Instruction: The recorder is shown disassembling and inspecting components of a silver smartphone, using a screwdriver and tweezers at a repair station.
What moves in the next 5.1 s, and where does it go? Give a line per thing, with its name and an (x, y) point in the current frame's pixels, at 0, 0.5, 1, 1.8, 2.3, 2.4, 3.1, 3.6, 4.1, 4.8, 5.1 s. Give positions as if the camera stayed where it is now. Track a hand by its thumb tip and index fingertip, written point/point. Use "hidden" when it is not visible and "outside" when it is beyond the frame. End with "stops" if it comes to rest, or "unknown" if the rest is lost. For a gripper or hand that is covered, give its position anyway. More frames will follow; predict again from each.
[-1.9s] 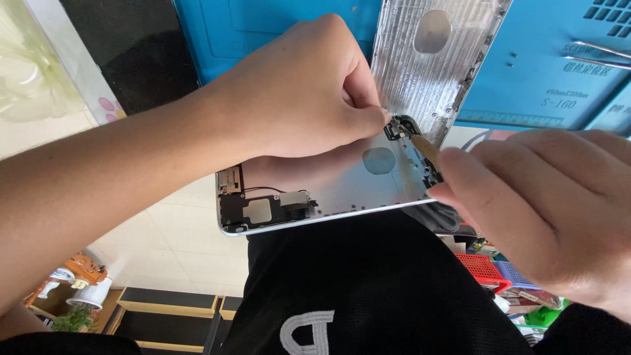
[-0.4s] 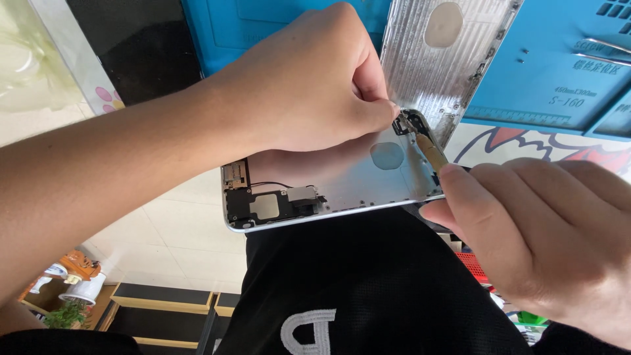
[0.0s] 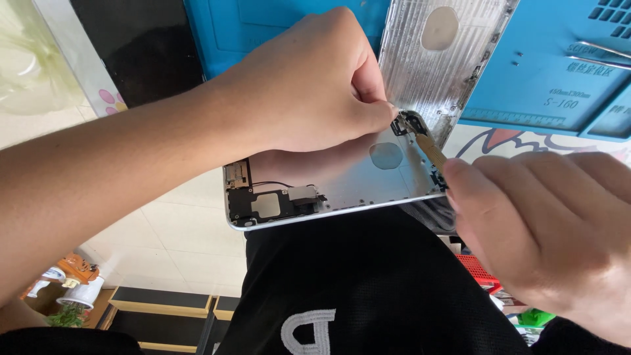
silver phone back housing with components: (331, 176) (332, 176) (332, 171) (333, 158) (362, 191) (366, 192) (378, 246) (370, 238) (368, 233) (363, 177) (333, 148)
brass precision screwdriver: (439, 161) (445, 164) (432, 157) (627, 75) (563, 61) (580, 63) outside (611, 116) (601, 110) (569, 54) (557, 45)
left hand: (383, 116)/(376, 119) (383, 115)/(375, 118) (385, 108)/(373, 113) (404, 95)/(398, 92) (443, 121)/(415, 131) (442, 108)/(411, 134) (420, 188)/(438, 177) (418, 170)/(417, 170) (418, 170)/(416, 168) (334, 250)/(375, 100) (324, 201)/(319, 74)
right hand: (455, 200)/(460, 163) (448, 196)/(477, 168) (447, 202)/(447, 164) outside/(592, 129) (459, 257)/(549, 59) (472, 260)/(566, 57) (493, 349)/(610, 109) (475, 340)/(583, 107) (470, 329)/(577, 103) (435, 242)/(543, 53) (465, 227)/(520, 56)

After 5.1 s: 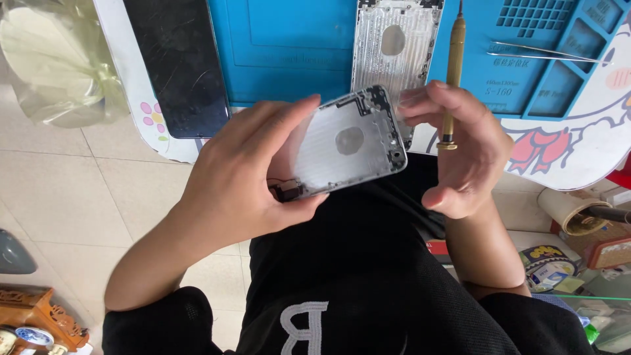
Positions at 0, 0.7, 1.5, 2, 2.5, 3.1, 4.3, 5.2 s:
silver phone back housing with components: (325, 151) (292, 91) (298, 75) (302, 75) (301, 69) (300, 71) (311, 75) (311, 75)
brass precision screwdriver: (454, 73) (514, 99) (526, 105) (516, 102) (513, 103) (500, 106) (475, 116) (495, 124)
left hand: (322, 196)/(312, 99) (309, 136)/(259, 65) (319, 119)/(262, 52) (328, 120)/(259, 47) (337, 114)/(256, 41) (336, 118)/(267, 45) (417, 129)/(412, 101) (415, 126)/(421, 116)
right hand: (425, 198)/(439, 83) (528, 132)/(524, 101) (568, 113)/(533, 110) (542, 106)/(518, 104) (545, 110)/(521, 107) (540, 115)/(511, 110) (526, 114)/(487, 116) (542, 116)/(507, 109)

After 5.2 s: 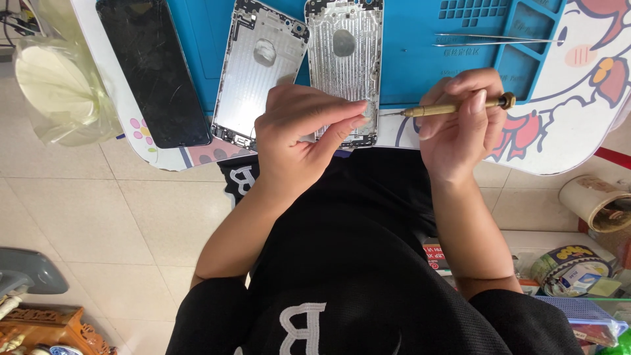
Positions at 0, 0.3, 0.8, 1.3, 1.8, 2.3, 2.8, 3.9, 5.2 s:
silver phone back housing with components: (258, 77) (258, 77) (258, 77) (258, 77) (258, 77) (258, 77) (258, 75) (291, 117) (301, 100)
brass precision screwdriver: (447, 107) (434, 108) (430, 109) (432, 109) (431, 109) (429, 109) (423, 96) (417, 113) (348, 92)
left hand: (360, 115)/(360, 104) (363, 117)/(359, 101) (366, 119)/(361, 101) (366, 118)/(362, 103) (367, 120)/(363, 105) (318, 120)/(287, 77) (302, 117)/(197, 45) (300, 160)/(285, 67) (330, 134)/(272, 48)
right hand: (486, 95)/(456, 92) (474, 103)/(440, 104) (462, 103)/(433, 105) (464, 103)/(435, 105) (460, 100)/(431, 108) (462, 111)/(429, 112) (441, 103)/(428, 100) (428, 120)/(422, 106) (341, 90)/(346, 86)

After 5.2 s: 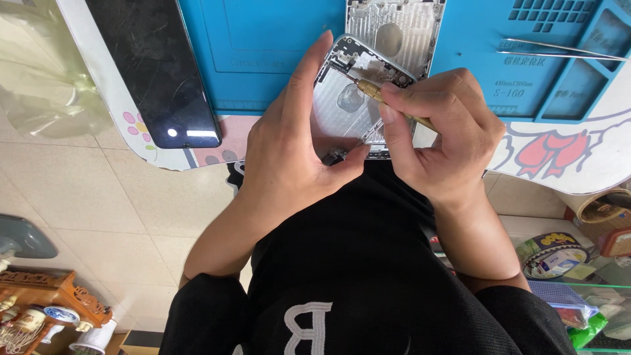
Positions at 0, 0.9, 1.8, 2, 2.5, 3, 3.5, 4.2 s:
silver phone back housing with components: (340, 110) (300, 125) (300, 120) (297, 119) (298, 117) (298, 123) (299, 126) (291, 124)
brass precision screwdriver: (396, 103) (459, 56) (423, 112) (425, 115) (416, 118) (411, 120) (410, 123) (467, 80)
left hand: (366, 149)/(316, 46) (303, 174)/(323, 77) (310, 178)/(308, 96) (302, 174)/(301, 97) (306, 173)/(305, 89) (301, 178)/(309, 86) (306, 183)/(310, 84) (301, 182)/(308, 89)
right hand: (387, 98)/(396, 96) (459, 60)/(447, 53) (393, 103)/(402, 92) (392, 112)/(406, 101) (388, 121)/(404, 100) (381, 122)/(394, 104) (379, 121)/(393, 106) (445, 93)/(454, 73)

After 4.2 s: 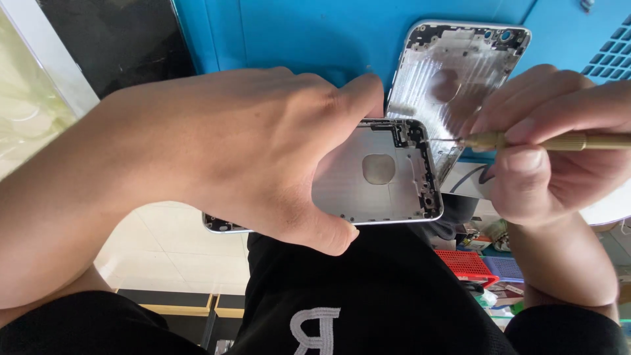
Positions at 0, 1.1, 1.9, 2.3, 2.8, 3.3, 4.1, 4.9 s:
brass precision screwdriver: (547, 141) (497, 158) (490, 161) (490, 162) (491, 163) (490, 166) (509, 162) (527, 144)
left hand: (337, 241)/(341, 115) (341, 233)/(312, 141) (341, 235)/(309, 148) (343, 235)/(316, 146) (346, 236)/(319, 144) (348, 236)/(320, 146) (344, 237)/(320, 148) (346, 243)/(316, 159)
right hand: (518, 154)/(527, 125) (441, 141)/(453, 130) (435, 146)/(448, 135) (432, 145)/(446, 135) (435, 146)/(448, 135) (435, 145)/(446, 136) (447, 147)/(459, 134) (479, 150)/(476, 125)

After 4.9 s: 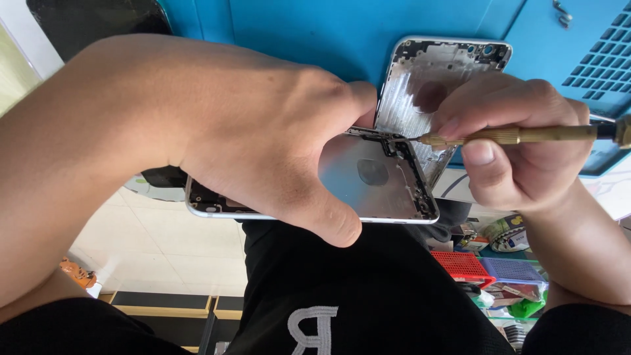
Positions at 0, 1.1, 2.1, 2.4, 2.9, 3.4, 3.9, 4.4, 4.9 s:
silver phone back housing with components: (325, 173) (325, 172) (325, 173) (326, 173) (326, 173) (326, 172) (326, 170) (309, 167) (305, 54)
brass precision screwdriver: (513, 135) (475, 167) (469, 172) (472, 173) (470, 175) (466, 178) (477, 174) (548, 138) (568, 125)
left hand: (335, 233)/(307, 152) (328, 229)/(298, 154) (328, 234)/(308, 157) (330, 232)/(306, 154) (335, 232)/(308, 150) (336, 233)/(310, 147) (332, 226)/(310, 146) (314, 226)/(327, 116) (349, 104)/outside
right hand: (467, 142)/(463, 118) (417, 157)/(426, 147) (413, 163)/(418, 152) (413, 162)/(419, 152) (414, 165)/(419, 152) (413, 172)/(415, 156) (416, 170)/(422, 156) (487, 148)/(489, 126) (504, 128)/(514, 106)

